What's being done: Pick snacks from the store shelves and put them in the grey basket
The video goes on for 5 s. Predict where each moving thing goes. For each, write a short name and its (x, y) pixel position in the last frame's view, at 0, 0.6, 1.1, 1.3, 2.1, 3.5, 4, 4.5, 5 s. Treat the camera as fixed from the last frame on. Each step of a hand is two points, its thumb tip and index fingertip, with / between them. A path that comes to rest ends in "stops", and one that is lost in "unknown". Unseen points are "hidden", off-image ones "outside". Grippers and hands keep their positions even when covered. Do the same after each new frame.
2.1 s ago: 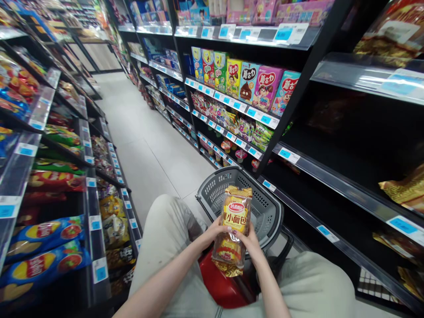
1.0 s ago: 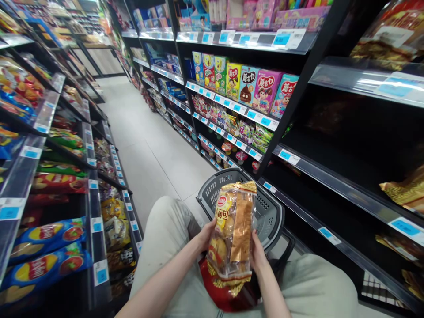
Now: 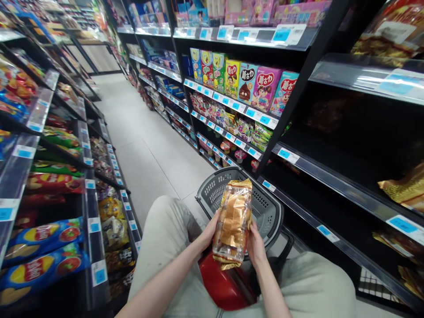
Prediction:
gold and clear bag of mini bread rolls: (233, 223) (229, 229) (235, 228) (234, 228) (235, 227) (231, 236) (232, 232) (236, 228) (226, 211)
right hand: (251, 224)/(247, 213) (248, 230)/(244, 219) (239, 229)/(242, 218) stops

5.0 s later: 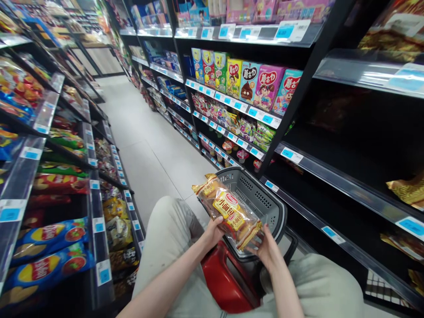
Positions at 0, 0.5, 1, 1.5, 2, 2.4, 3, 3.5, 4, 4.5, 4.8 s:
gold and clear bag of mini bread rolls: (229, 212) (231, 210) (240, 216) (246, 217) (247, 218) (246, 218) (245, 216) stops
left hand: (223, 218)/(227, 210) (226, 220)/(227, 210) (210, 208)/(218, 200) (220, 218)/(228, 206) (220, 219)/(228, 207) (222, 216)/(226, 207) (221, 214)/(224, 212) (219, 211)/(222, 214) (219, 212)/(221, 214) (219, 213)/(222, 209) (218, 215)/(224, 206)
right hand: (265, 225)/(257, 223) (250, 225)/(258, 216) (266, 228)/(271, 215) (279, 221)/(277, 216) (278, 220)/(276, 217) (275, 220)/(270, 218) (273, 219)/(268, 218) (268, 220)/(262, 220) (267, 219)/(262, 219) (271, 219)/(269, 217) (273, 219)/(271, 216)

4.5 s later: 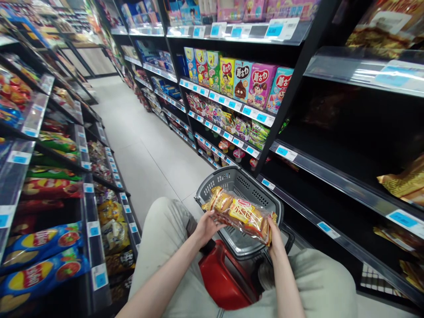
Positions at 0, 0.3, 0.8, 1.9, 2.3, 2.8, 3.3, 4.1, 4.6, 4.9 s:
gold and clear bag of mini bread rolls: (239, 215) (240, 214) (240, 214) (239, 214) (222, 226) (237, 224) (238, 223) (241, 224) (232, 224) (238, 225)
left hand: (215, 212)/(218, 208) (214, 214)/(220, 206) (214, 215)/(220, 205) (214, 210)/(223, 212) (216, 214)/(222, 209) (225, 223)/(228, 210) (228, 230)/(226, 206) (220, 215)/(224, 204) (216, 221)/(232, 217) (225, 224)/(229, 209)
right hand: (267, 216)/(265, 214) (269, 216)/(267, 213) (270, 217)/(269, 214) (246, 233)/(269, 217) (240, 232)/(244, 221) (246, 225)/(250, 215) (247, 223)/(250, 212) (253, 223)/(248, 219) (247, 224)/(246, 215) (248, 224)/(248, 214)

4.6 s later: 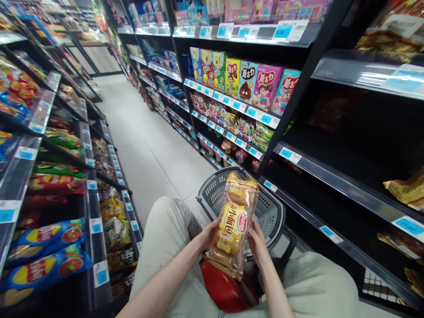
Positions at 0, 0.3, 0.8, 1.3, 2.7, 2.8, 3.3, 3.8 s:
gold and clear bag of mini bread rolls: (234, 225) (240, 227) (237, 235) (238, 231) (237, 231) (237, 231) (238, 232) (236, 226)
left hand: (218, 222)/(234, 218) (227, 225)/(231, 210) (221, 225)/(236, 231) (229, 227)/(231, 210) (224, 226)/(235, 218) (224, 225)/(234, 217) (227, 227)/(234, 212) (227, 223)/(231, 214)
right hand: (249, 226)/(248, 216) (250, 225)/(250, 215) (252, 228)/(244, 227) (255, 224)/(248, 217) (254, 223)/(247, 220) (254, 223)/(249, 219) (254, 222)/(249, 219) (253, 225)/(251, 215)

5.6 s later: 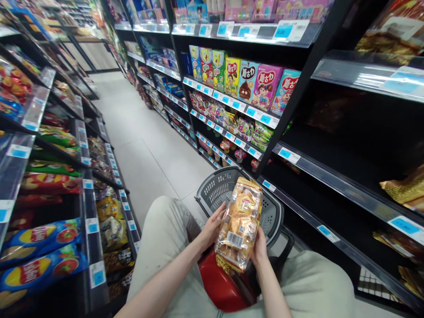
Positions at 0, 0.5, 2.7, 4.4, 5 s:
gold and clear bag of mini bread rolls: (240, 225) (237, 234) (243, 239) (236, 225) (238, 220)
left hand: (222, 218)/(226, 203) (224, 218)/(233, 213) (227, 231)/(236, 222) (221, 227)/(239, 230) (226, 230)/(227, 205)

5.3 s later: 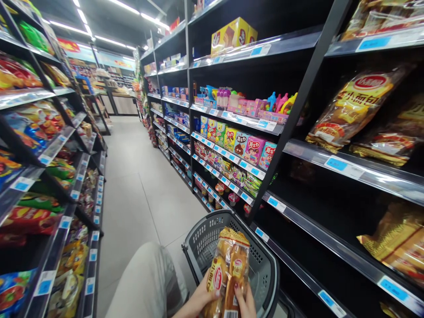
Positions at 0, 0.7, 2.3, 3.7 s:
gold and clear bag of mini bread rolls: (228, 277) (228, 278) (230, 289) (230, 296)
left hand: (218, 293)/(223, 263) (211, 272)/(222, 261) (216, 277)/(221, 267) (215, 293)/(226, 276)
right hand: (238, 283)/(238, 278) (248, 284)/(241, 277) stops

